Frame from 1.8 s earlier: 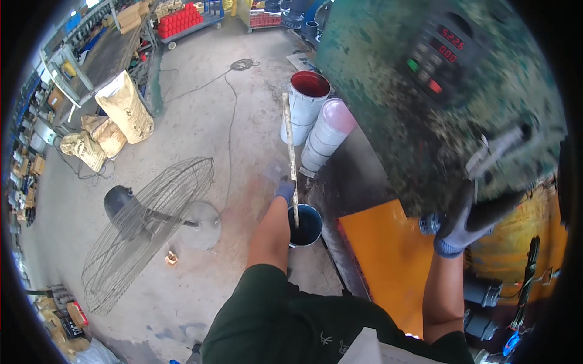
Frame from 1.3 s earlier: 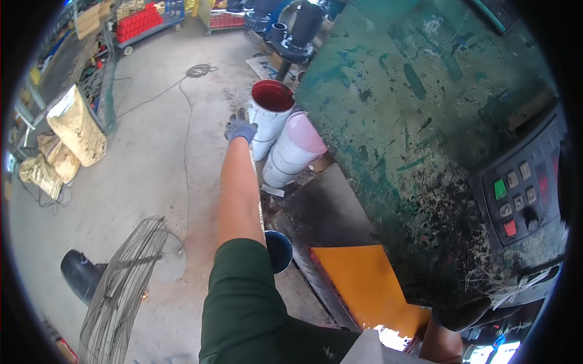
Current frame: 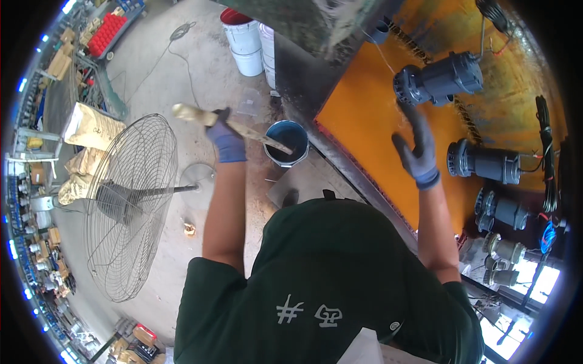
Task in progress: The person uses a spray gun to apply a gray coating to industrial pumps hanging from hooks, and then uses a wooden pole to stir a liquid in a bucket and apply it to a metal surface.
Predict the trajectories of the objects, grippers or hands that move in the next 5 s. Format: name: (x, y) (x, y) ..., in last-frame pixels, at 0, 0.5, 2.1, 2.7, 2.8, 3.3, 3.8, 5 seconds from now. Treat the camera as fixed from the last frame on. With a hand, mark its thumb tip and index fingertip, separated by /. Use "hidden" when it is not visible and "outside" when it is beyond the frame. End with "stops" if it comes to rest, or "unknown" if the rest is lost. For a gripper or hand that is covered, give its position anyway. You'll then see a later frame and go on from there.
long wooden pole with scoop end: (248, 133) (284, 197) (281, 255) (335, 261) (352, 248) (403, 213) (400, 217) (393, 220)
left hand: (226, 110)/(220, 110) (277, 215)/(278, 203) (255, 328)/(247, 319) outside outside/(305, 358) (388, 260)/(382, 236) (349, 244)/(342, 219) (345, 236)/(344, 222)
right hand: (399, 135)/(405, 106) (395, 247)/(394, 246) (305, 212)/(299, 211) (340, 210)/(336, 217) (351, 198)/(345, 201) (401, 191)/(400, 193) (399, 203)/(398, 204) (395, 209)/(391, 211)

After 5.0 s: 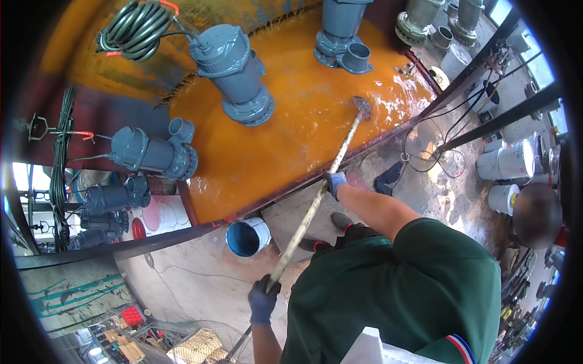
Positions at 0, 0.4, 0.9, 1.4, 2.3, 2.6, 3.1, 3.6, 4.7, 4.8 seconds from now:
long wooden pole with scoop end: (319, 196) (344, 156) (331, 162) (283, 182) (302, 193) (307, 183) (303, 180) (268, 188) (377, 150) (383, 142)
left hand: (279, 284)/(269, 277) (315, 215)/(312, 211) (301, 215)/(304, 214) (262, 245)/(267, 240) (269, 293)/(270, 275) (272, 301)/(266, 286) (278, 307)/(270, 296) (283, 318)/(272, 308) (317, 248)/(311, 238) (330, 239)/(323, 231)
right hand: (322, 173)/(325, 175) (329, 161)/(337, 161) (314, 176)/(316, 179) (270, 199)/(276, 200) (293, 218)/(291, 217) (295, 227)/(293, 225) (291, 230)/(291, 232) (264, 247)/(269, 249) (345, 181)/(346, 182) (354, 171)/(355, 171)

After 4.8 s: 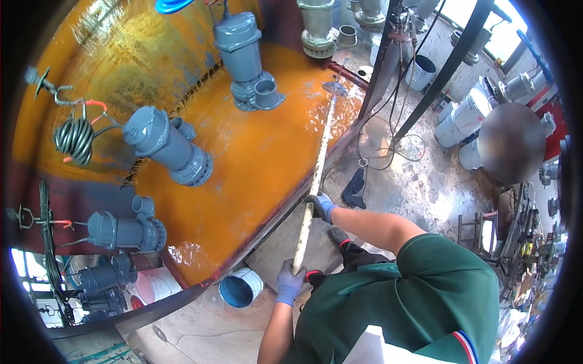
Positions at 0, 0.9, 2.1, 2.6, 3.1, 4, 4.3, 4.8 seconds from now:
long wooden pole with scoop end: (321, 162) (326, 149) (320, 149) (321, 148) (316, 160) (319, 147) (319, 151) (319, 143)
left hand: (304, 268)/(295, 263) (320, 251)/(314, 252) (311, 230)/(315, 233) (313, 228)/(312, 232) (311, 245)/(307, 248) (312, 236)/(300, 236) (314, 236)/(312, 238) (306, 224)/(307, 226)
right hand: (305, 198)/(307, 198) (311, 185)/(318, 185) (307, 168)/(320, 168) (306, 165)/(311, 171) (301, 185)/(303, 191) (306, 170)/(306, 178) (307, 177)/(312, 180) (301, 162)/(309, 169)

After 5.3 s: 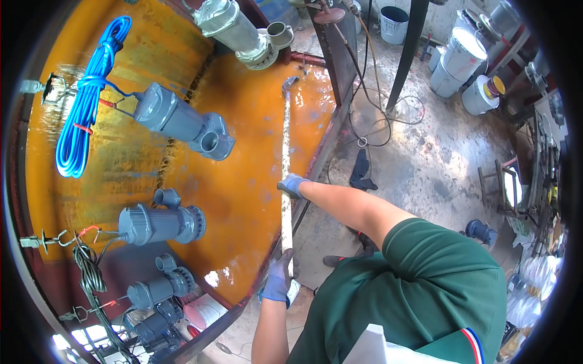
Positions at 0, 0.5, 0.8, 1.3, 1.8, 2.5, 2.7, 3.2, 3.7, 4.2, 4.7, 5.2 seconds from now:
long wooden pole with scoop end: (285, 162) (281, 163) (289, 158) (300, 162) (295, 166) (296, 164) (291, 167) (275, 224) (254, 250) (227, 230) (255, 171) (269, 178)
left hand: (290, 251)/(291, 252) (296, 263)/(295, 262) (299, 263)/(286, 259) (310, 269)/(296, 262) (303, 291)/(296, 285) (300, 269)/(280, 256) (293, 272)/(279, 261) (299, 331)/(292, 323) (319, 340)/(311, 335) (280, 306)/(278, 301) (277, 262)/(279, 257) (293, 272)/(295, 270)
right hand: (281, 186)/(287, 193) (274, 193)/(285, 199) (280, 187)/(285, 189) (294, 194)/(302, 195) (293, 210)/(294, 208) (289, 181)/(292, 186) (282, 187)/(285, 190) (280, 253)/(280, 258) (278, 284)/(281, 284) (245, 249)/(249, 250) (303, 198)/(306, 190) (346, 194)/(344, 184)

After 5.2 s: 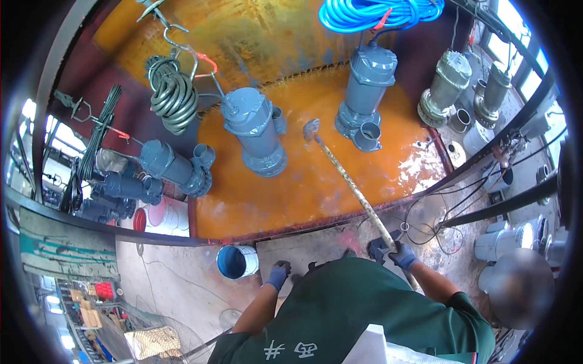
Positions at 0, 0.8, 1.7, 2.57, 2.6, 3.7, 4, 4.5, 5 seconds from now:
long wooden pole with scoop end: (353, 187) (320, 123) (332, 84) (330, 81) (330, 80) (325, 72) (290, 94) (328, 79) (297, 77)
left hand: (288, 263)/(290, 262) (313, 201)/(319, 203) (322, 128)/(319, 127) (325, 143)/(322, 133) (326, 139)/(323, 129) (316, 130)/(308, 113) (307, 168)/(291, 147) (336, 149)/(323, 122) (306, 157)/(292, 136)
right hand: (388, 254)/(392, 246) (310, 166)/(310, 166) (321, 99)/(323, 103) (322, 99)/(323, 103) (325, 94)/(325, 99) (315, 86)/(318, 91) (290, 114)/(290, 118) (326, 96)/(329, 100) (295, 104)/(299, 106)

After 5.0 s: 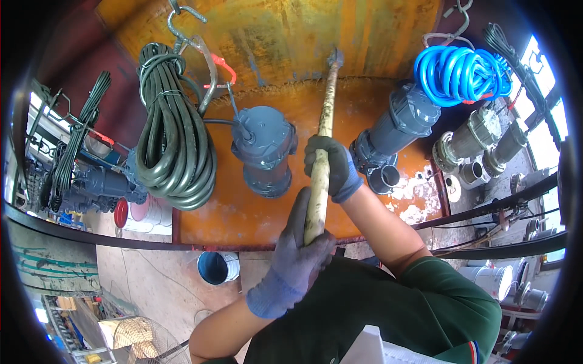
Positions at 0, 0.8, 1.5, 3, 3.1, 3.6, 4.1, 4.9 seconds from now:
long wooden pole with scoop end: (327, 115) (368, 106) (314, 124) (331, 124) (329, 123) (337, 130) (348, 114) (313, 122)
left hand: (336, 239)/(312, 193) (375, 235)/(381, 214) (358, 267)/(353, 250) (363, 282)/(359, 268) (360, 278)/(353, 266) (332, 265)/(332, 254) (332, 183)/(332, 177) (323, 203)/(322, 199)
right hand: (313, 141)/(318, 143) (360, 127)/(362, 132) (310, 153)/(316, 157) (329, 161)/(323, 157) (330, 145)/(322, 149) (329, 142)/(325, 149) (332, 123)/(330, 129) (302, 140)/(303, 143)

